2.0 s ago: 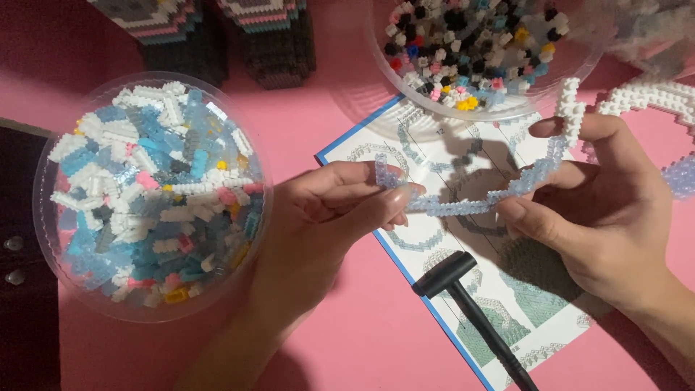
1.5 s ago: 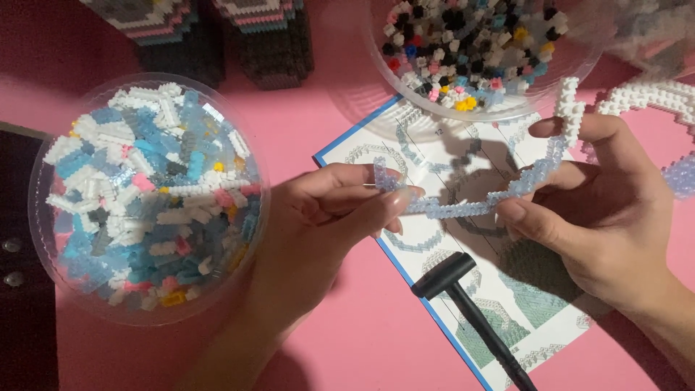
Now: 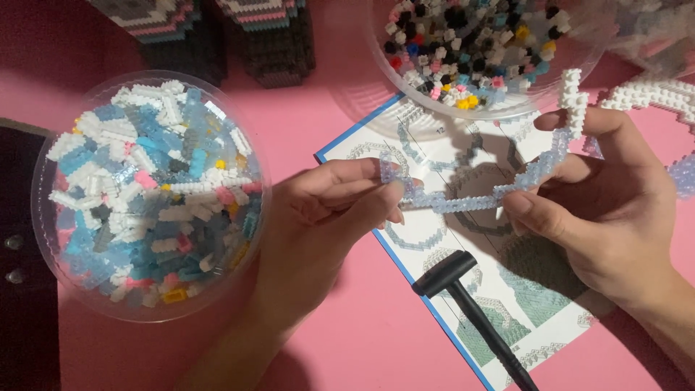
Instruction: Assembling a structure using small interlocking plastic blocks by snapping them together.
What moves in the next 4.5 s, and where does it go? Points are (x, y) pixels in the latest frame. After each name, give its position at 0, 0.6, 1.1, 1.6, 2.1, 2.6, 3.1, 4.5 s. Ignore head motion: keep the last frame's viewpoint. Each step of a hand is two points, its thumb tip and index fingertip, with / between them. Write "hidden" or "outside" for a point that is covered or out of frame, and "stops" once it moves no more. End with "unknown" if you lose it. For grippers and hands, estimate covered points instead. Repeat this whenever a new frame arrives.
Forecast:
left hand: (394, 188)/(401, 176) (388, 178)/(405, 226) (409, 201)/(400, 226) (408, 199)/(404, 207) (404, 201)/(401, 214) (413, 207)/(389, 229) (408, 199)/(398, 221) (398, 201)/(406, 214)

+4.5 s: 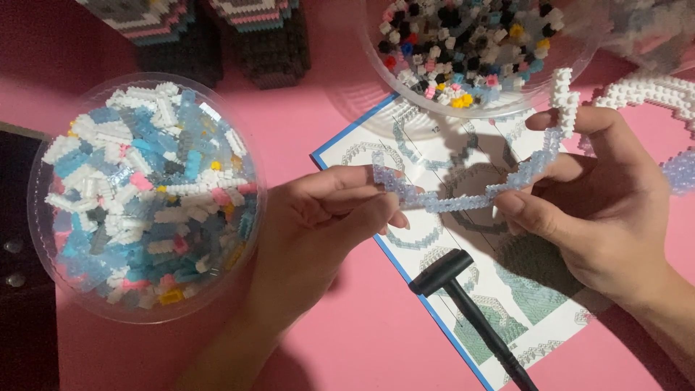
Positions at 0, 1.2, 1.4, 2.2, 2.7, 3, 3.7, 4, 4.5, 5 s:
left hand: (392, 199)/(400, 212) (380, 192)/(397, 197) (387, 203)/(403, 228) (407, 211)/(384, 233) (403, 206)/(366, 238) (398, 196)/(409, 207) (404, 201)/(395, 226) (402, 201)/(406, 207) (393, 196)/(394, 223) (386, 195)/(402, 222)

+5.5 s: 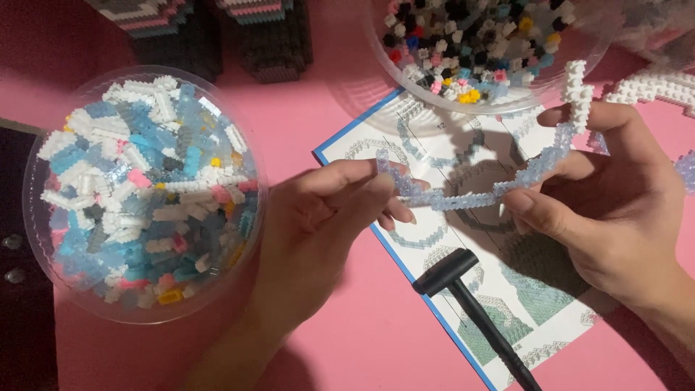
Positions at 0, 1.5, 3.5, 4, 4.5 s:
curved blue and white block assembly: (498, 192) (498, 193) (506, 110) (484, 140) (487, 302)
long white block: hidden hidden (88, 148) (437, 141) (673, 137)
left hand: (388, 178)/(405, 197) (391, 173)/(404, 207) (379, 135)/(399, 121) (356, 136)/(391, 124) (404, 185)/(434, 209)
right hand: (513, 199)/(567, 133) (516, 202)/(570, 131) (148, 129)/(153, 141) unknown

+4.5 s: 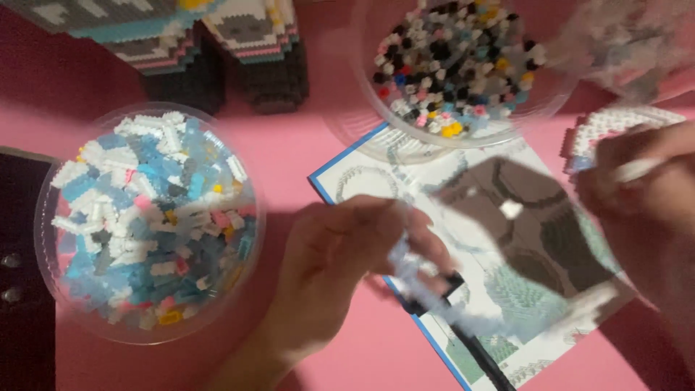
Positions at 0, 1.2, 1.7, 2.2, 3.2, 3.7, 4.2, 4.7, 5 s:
curved blue and white block assembly: (472, 320) (439, 362) (437, 369) (438, 371) (429, 370) (503, 379) (512, 386) (541, 387) (529, 369)
long white block: (635, 169) (457, 255) (454, 253) (450, 254) (475, 270) (473, 297) (464, 300) (455, 277) (461, 290)
left hand: (397, 213)/(425, 233) (445, 270)/(470, 301) (440, 276)/(468, 275) (443, 274)/(467, 282) (456, 285)/(471, 287) (480, 334)/(495, 324) (469, 329)/(467, 311) (457, 301)/(463, 289) (459, 298)/(463, 283)
right hand: (602, 194)/(609, 188) (476, 250)/(479, 260) (472, 250)/(476, 258) (469, 250)/(470, 261) (486, 284)/(483, 283) (483, 299)/(481, 303) (487, 289)/(473, 290) (164, 242)/(199, 217) (163, 211)/(186, 203)

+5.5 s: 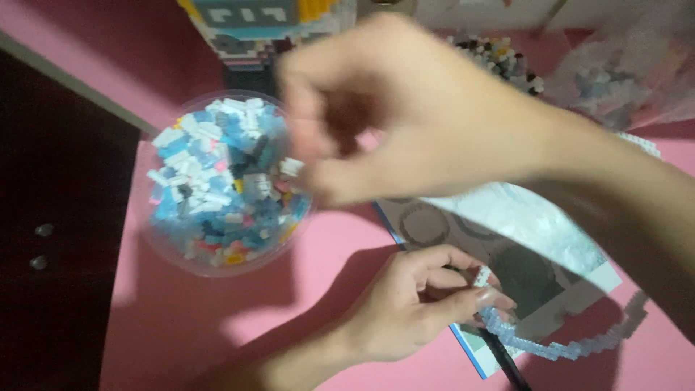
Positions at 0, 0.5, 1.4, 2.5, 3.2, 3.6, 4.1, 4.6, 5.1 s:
curved blue and white block assembly: (559, 351) (499, 345) (493, 342) (488, 348) (499, 353) (515, 359) (479, 346) (475, 347) (471, 372)
long white block: (483, 276) (474, 302) (459, 292) (460, 290) (457, 290) (462, 292) (465, 290) (464, 288) (463, 298)
short white block: hidden (555, 257) (475, 300) (469, 221) stops
tiny white block: hidden hidden hidden hidden hidden (529, 182) (515, 284) (491, 275) (484, 298)
left hand: (489, 295)/(490, 286) (481, 316)/(489, 310) (468, 308)/(479, 305) (468, 306)/(478, 302) (470, 302)/(480, 293) (471, 304)/(483, 293) (477, 301)/(487, 300) (471, 300)/(479, 292) (470, 312)/(483, 313)
right hand: (315, 182)/(331, 169) (552, 274)/(544, 259) (487, 291)/(473, 287) (492, 103)/(485, 96) (474, 98)/(465, 101) (536, 196)/(529, 182) (522, 294)/(515, 280) (501, 273)/(490, 269) (495, 301)/(481, 292)

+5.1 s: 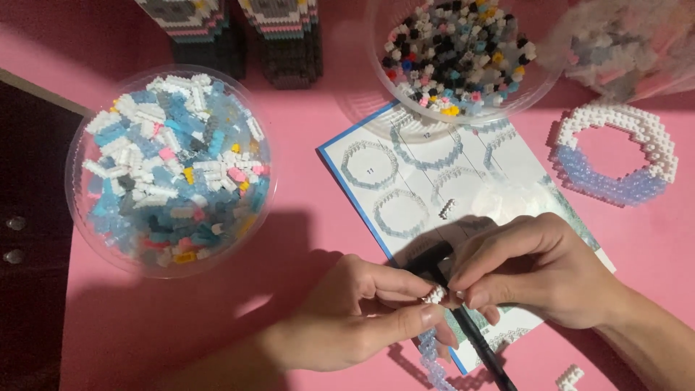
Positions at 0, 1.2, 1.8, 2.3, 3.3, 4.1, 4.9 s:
curved blue and white block assembly: (440, 378) (430, 382) (424, 384) (412, 386) (433, 382) (486, 358) (477, 362)
long white block: (434, 295) (433, 306) (432, 313) (435, 308) (442, 299) (433, 285) (432, 286)
short white block: (447, 207) (447, 207) (447, 207) (447, 207) (447, 207) (454, 210) (477, 271)
tiny white block: (458, 294) (444, 300) (440, 306) (437, 308) (449, 297) hidden hidden
left hand: (440, 312)/(457, 311) (438, 323)/(451, 341) (440, 332)/(455, 339) (438, 319)/(451, 341) (444, 313)/(461, 327) (442, 292)/(447, 298) (443, 298)/(454, 289)
right hand: (470, 298)/(455, 288) (456, 294)/(438, 294) (450, 307)/(437, 306) (448, 310)/(433, 307) (459, 310)/(437, 293) (470, 222)/(468, 206) (482, 283)/(469, 271)

